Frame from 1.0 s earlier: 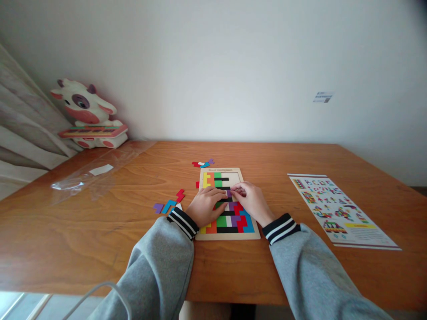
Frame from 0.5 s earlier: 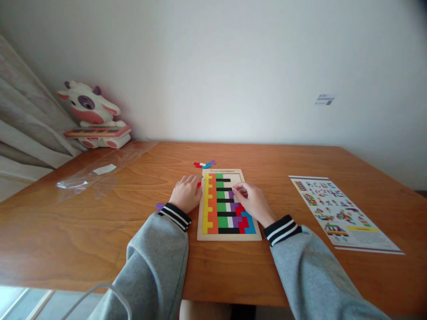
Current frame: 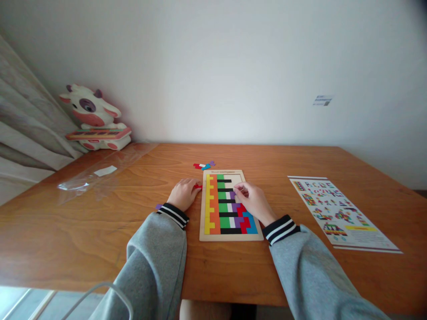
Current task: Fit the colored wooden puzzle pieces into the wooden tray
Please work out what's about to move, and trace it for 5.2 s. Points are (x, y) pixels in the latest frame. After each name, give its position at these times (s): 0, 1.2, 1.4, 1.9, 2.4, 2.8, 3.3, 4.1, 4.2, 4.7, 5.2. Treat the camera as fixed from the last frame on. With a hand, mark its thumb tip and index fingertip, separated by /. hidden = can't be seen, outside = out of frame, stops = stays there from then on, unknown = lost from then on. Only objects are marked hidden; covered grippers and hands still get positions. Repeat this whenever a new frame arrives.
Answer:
red wooden puzzle piece: (198, 187) (200, 190) (200, 189) (196, 187) (195, 187) (198, 187) (222, 195) (243, 188) (242, 188) (245, 182) (243, 184)
left hand: (200, 187)/(200, 185) (199, 194)/(202, 190) (197, 190)/(199, 189) (200, 190)/(199, 190) (195, 189)/(196, 185) (198, 188)/(199, 184) (222, 200)/(221, 198) (222, 203)/(224, 199) stops
right hand: (236, 190)/(234, 190) (237, 189)/(235, 190) (237, 189)/(235, 190) (237, 189)/(235, 190) (245, 179)/(244, 180) (243, 180)/(243, 181) (226, 196)/(224, 196) (243, 184)/(241, 180) (243, 184)/(241, 181) (247, 178)/(249, 179) (241, 186)/(242, 186)

